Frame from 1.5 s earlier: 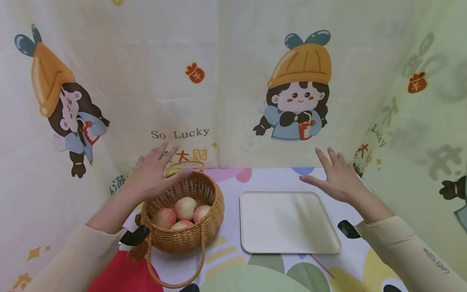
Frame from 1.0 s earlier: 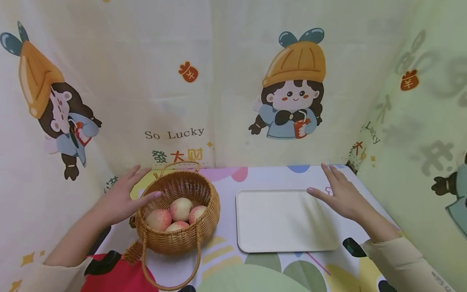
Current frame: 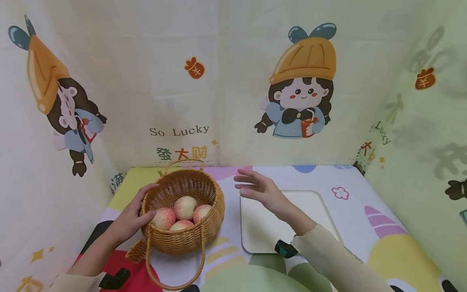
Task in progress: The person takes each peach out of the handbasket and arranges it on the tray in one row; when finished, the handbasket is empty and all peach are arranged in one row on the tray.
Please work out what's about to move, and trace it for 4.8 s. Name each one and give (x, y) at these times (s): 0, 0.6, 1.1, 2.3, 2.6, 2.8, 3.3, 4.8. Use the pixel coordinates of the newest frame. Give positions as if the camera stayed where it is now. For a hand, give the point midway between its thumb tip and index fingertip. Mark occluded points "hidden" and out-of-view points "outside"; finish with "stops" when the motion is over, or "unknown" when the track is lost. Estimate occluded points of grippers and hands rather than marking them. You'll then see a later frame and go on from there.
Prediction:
pink and cream peach: (163, 218) (163, 218) (163, 218) (164, 222) (166, 225) (167, 220) (191, 187) (257, 210)
right hand: (237, 182) (179, 180) (165, 192) (160, 224) (163, 228) (162, 222) (189, 187) (254, 208)

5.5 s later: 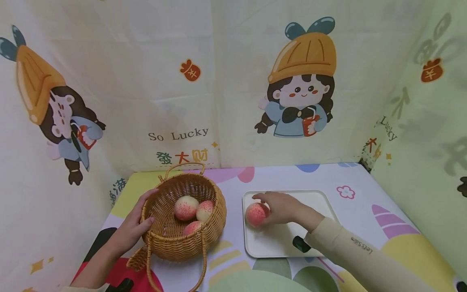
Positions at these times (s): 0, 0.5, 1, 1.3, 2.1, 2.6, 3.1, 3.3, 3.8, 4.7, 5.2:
pink and cream peach: (193, 229) (193, 229) (193, 229) (193, 229) (188, 231) (184, 232) (182, 230) (176, 217) (202, 185) (284, 195) (285, 210)
right hand: (255, 212) (202, 192) (170, 202) (169, 222) (180, 241) (176, 241) (174, 235) (170, 220) (202, 180) (281, 194) (282, 212)

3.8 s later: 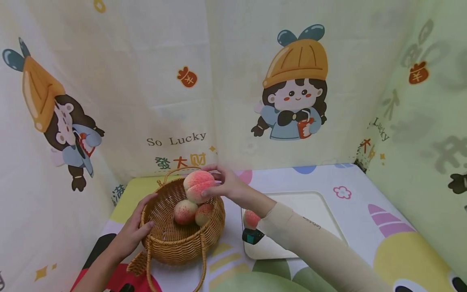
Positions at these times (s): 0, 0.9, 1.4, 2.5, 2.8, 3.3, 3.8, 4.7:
pink and cream peach: (199, 187) (280, 196) (281, 211) stops
pink and cream peach: (204, 214) (204, 214) (204, 214) (204, 214) (204, 214) hidden hidden (188, 210)
right hand: (200, 183) (278, 195) (279, 213) (208, 208) (169, 216) (159, 203) (187, 213) (182, 212)

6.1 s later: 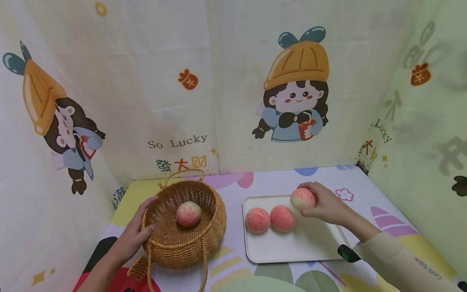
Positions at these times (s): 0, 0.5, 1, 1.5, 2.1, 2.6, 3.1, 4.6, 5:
pink and cream peach: (303, 200) (305, 212) (306, 217) stops
pink and cream peach: (189, 214) (189, 214) (189, 214) (189, 214) (189, 214) (189, 214) (188, 218) (174, 214) (194, 198)
right hand: (300, 202) (302, 215) (306, 220) (297, 213) (191, 202) (167, 195) (171, 212) (169, 214) (191, 193)

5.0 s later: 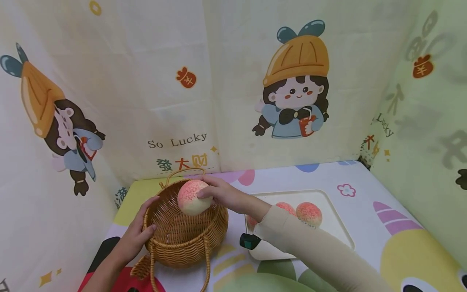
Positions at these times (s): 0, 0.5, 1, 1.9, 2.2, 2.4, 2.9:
pink and cream peach: (194, 197) (253, 203) (329, 191) (335, 219) (333, 216) stops
right hand: (191, 192) (255, 199) (330, 189) (332, 221) stops

